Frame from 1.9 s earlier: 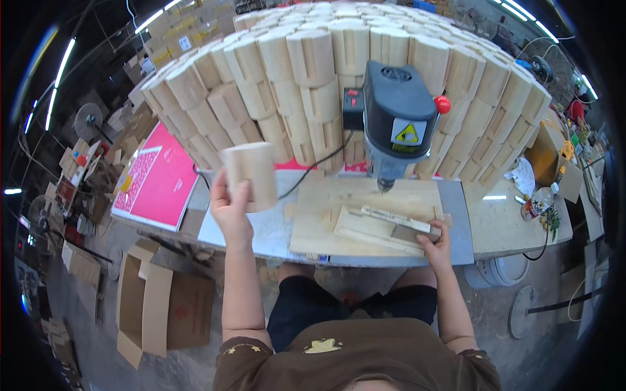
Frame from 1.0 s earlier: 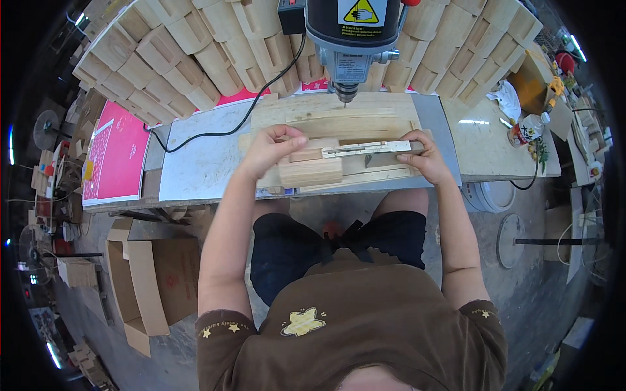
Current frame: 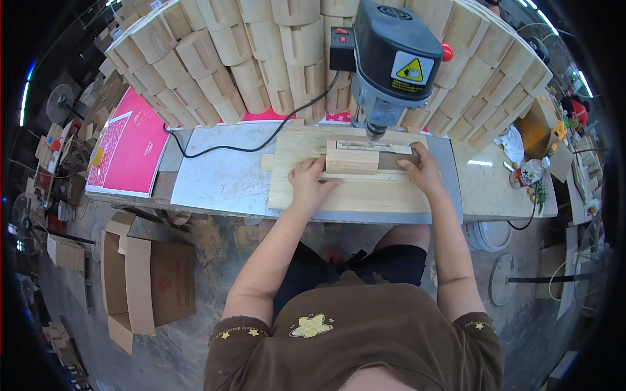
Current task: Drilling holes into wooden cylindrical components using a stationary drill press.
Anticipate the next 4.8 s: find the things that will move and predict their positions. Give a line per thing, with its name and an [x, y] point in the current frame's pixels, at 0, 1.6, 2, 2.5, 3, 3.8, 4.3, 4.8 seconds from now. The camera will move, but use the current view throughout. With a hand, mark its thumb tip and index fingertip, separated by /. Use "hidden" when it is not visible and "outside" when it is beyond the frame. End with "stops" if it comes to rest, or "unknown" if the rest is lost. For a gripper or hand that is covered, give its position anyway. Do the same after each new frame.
grooved wooden cylinder: [352, 157] [342, 164] [354, 159] [366, 163] [368, 160] [367, 159] [345, 171] [297, 183]
wooden drilling jig: [372, 163] [362, 167] [375, 164] [386, 167] [389, 166] [388, 165] [379, 172] [372, 186]
drill press lever with red knob: [446, 52] [416, 155] [454, 83] [460, 98] [422, 154] [445, 51] stops
left hand: [339, 184]/[329, 157] [330, 183]/[325, 166] [338, 182]/[332, 165] [351, 184]/[343, 164] [351, 181]/[344, 160] [353, 181]/[345, 160] [332, 186]/[327, 171] [275, 174]/[278, 185]
right hand: [401, 162]/[410, 150] [407, 153]/[409, 143] [435, 69]/[438, 85] [444, 84]/[444, 96] [410, 152]/[409, 147] [431, 55]/[431, 51] [405, 170]/[407, 157] [403, 179]/[406, 165]

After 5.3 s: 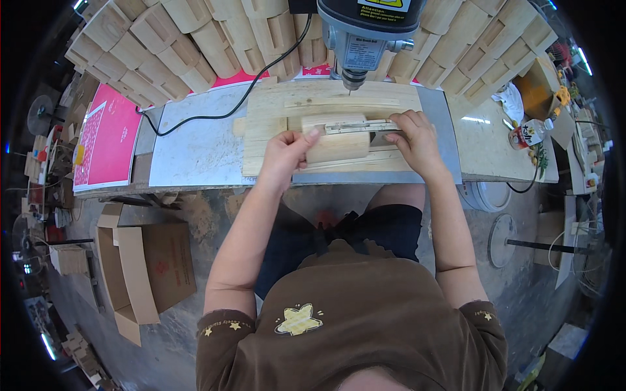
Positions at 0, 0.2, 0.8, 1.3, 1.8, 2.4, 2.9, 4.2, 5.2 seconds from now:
grooved wooden cylinder: [335, 138] [347, 135] [333, 112] [332, 113] [332, 113] [355, 112] [362, 108] [348, 113] [295, 159]
wooden drilling jig: [364, 145] [368, 143] [356, 118] [357, 120] [357, 120] [379, 120] [387, 114] [372, 118] [362, 159]
drill press lever with red knob: outside outside outside [452, 3] [414, 107] outside [429, 97] outside outside
left hand: [313, 130]/[309, 142] [336, 157]/[318, 136] [318, 141]/[305, 113] [318, 141]/[306, 115] [315, 138]/[305, 121] [335, 139]/[325, 114] [339, 140]/[330, 116] [332, 137]/[322, 117] [278, 146]/[274, 162]
right hand: [390, 136]/[393, 119] [392, 137]/[395, 119] [384, 102]/[391, 79] outside/[440, 5] [402, 105]/[400, 98] outside [438, 86]/[427, 81] [394, 108]/[393, 96] [394, 148]/[396, 134]

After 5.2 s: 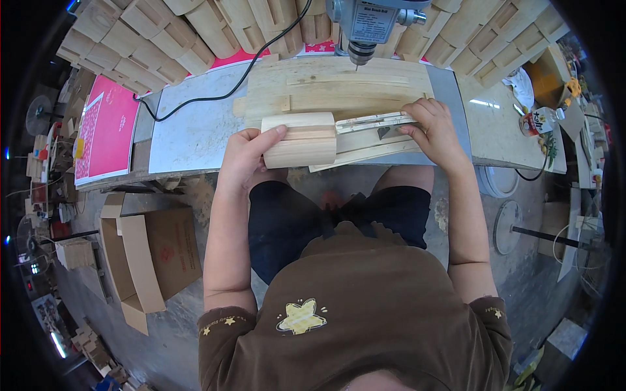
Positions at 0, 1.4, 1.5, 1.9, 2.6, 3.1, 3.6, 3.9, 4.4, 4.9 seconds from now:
grooved wooden cylinder: [299, 140] [317, 149] [337, 143] [353, 104] [342, 90] [339, 92] [338, 93] [338, 93] [360, 92] [360, 94]
wooden drilling jig: [370, 140] [364, 154] [365, 151] [371, 112] [368, 98] [366, 97] [365, 99] [366, 99] [386, 98] [385, 100]
drill press lever with red knob: outside outside outside outside outside [465, 44] [424, 83] [477, 34] [476, 2] [426, 89]
left hand: [280, 127]/[277, 143] [299, 136]/[296, 152] [313, 133]/[309, 150] [341, 142]/[317, 110] [324, 117]/[312, 95] [323, 119]/[311, 97] [322, 120]/[309, 96] [323, 120]/[311, 96] [344, 118]/[331, 95] [344, 119]/[330, 95]
right hand: [404, 128]/[406, 114] [399, 147]/[396, 128] [389, 145]/[387, 126] [399, 106]/[401, 88] outside [454, 29]/[456, 43] [411, 80]/[409, 66] [451, 14]/[449, 18] outside/[459, 3] [414, 82]/[411, 76]

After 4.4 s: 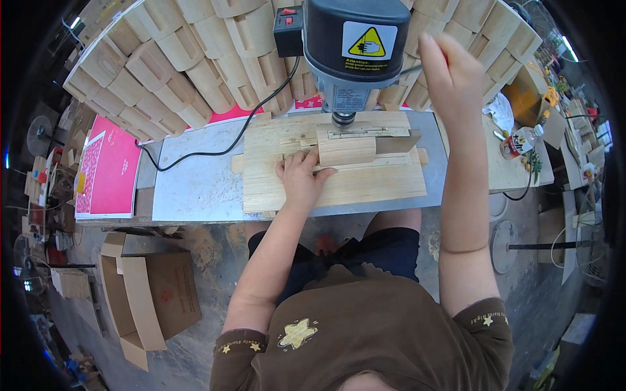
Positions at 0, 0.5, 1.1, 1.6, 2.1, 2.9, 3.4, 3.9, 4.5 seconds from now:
grooved wooden cylinder: [346, 146] [346, 147] [352, 144] [347, 142] [231, 182] [184, 199] [113, 184] [119, 159] [114, 151]
wooden drilling jig: [370, 150] [369, 151] [374, 148] [370, 145] [362, 201] [346, 197] [364, 182] [369, 191] [359, 187]
drill press lever with red knob: [442, 59] [402, 145] [428, 25] [419, 18] stops
left hand: [333, 171]/[320, 150] [332, 172]/[319, 150] [335, 171]/[322, 147] [338, 167]/[320, 147] [225, 194]/[212, 182] [200, 209]/[171, 208] [128, 187]/[116, 192] [128, 160]/[119, 167] [140, 89]/[121, 86]
right hand: [422, 39]/[429, 58] [392, 137]/[390, 132] [417, 9]/[417, 25] [392, 133]/[393, 119] [405, 198]/[403, 185] [391, 199]/[390, 185] [401, 188]/[407, 178] [404, 197]/[413, 189] [396, 196]/[403, 184]

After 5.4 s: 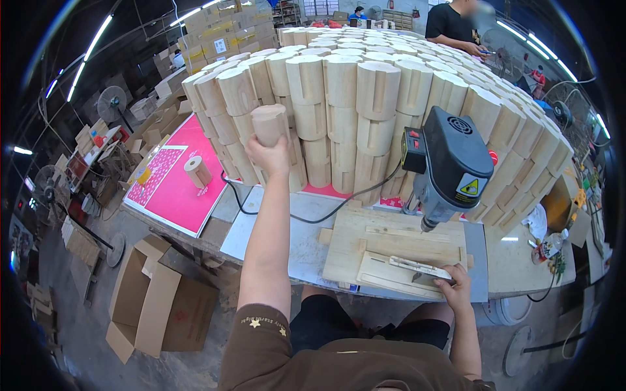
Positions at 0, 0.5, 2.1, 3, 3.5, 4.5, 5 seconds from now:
grooved wooden cylinder: [271, 127] [339, 247] [401, 240] [399, 241] [383, 241] [399, 243] [411, 245]
wooden drilling jig: [406, 274] [404, 281] [418, 247] [419, 246] [397, 245] [420, 246] [429, 251]
drill press lever with red knob: [492, 157] [492, 157] [492, 157] [502, 192] [468, 250] [477, 150] [481, 233]
left hand: [285, 138]/[255, 134] [324, 241]/[318, 225] [386, 265]/[380, 237] [379, 260]/[378, 243] [369, 260]/[371, 245] [387, 264]/[382, 247] [393, 262]/[390, 244]
right hand: [436, 282]/[442, 271] [435, 280]/[438, 270] [439, 247]/[445, 231] [493, 175]/[493, 187] [457, 241]/[460, 236] [475, 143]/[470, 150] [477, 225]/[472, 226]

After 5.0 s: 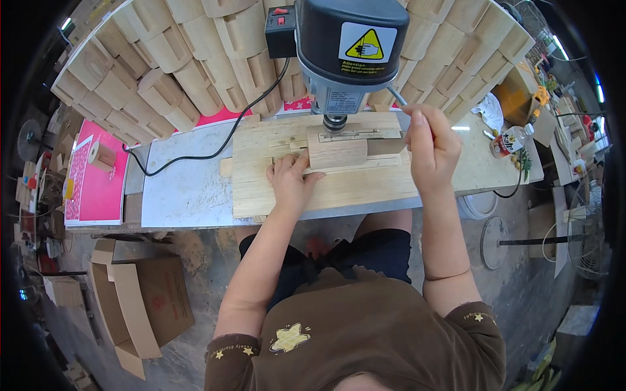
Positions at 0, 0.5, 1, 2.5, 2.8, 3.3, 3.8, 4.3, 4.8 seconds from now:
grooved wooden cylinder: [337, 149] [317, 151] [323, 146] [217, 195] [221, 195] [277, 191] [283, 199] [332, 175] [323, 146]
wooden drilling jig: [362, 152] [336, 153] [346, 146] [346, 213] [337, 226] [343, 193] [347, 194] [355, 178] [345, 152]
drill press lever with red knob: [423, 124] [384, 149] [405, 38] [422, 23] stops
left hand: [321, 174]/[311, 154] [312, 176]/[301, 157] [313, 173]/[303, 158] [182, 195]/[193, 186] [186, 195]/[196, 184] [256, 180]/[255, 193] [265, 187]/[262, 202] [322, 200]/[300, 178] [311, 177]/[293, 149]
right hand: [414, 114]/[407, 115] [371, 145]/[375, 137] [398, 27]/[409, 44] [374, 212]/[373, 198] [381, 219]/[381, 200] [380, 182]/[377, 167] [381, 181]/[377, 164] [377, 174]/[379, 154] [365, 148]/[368, 125]

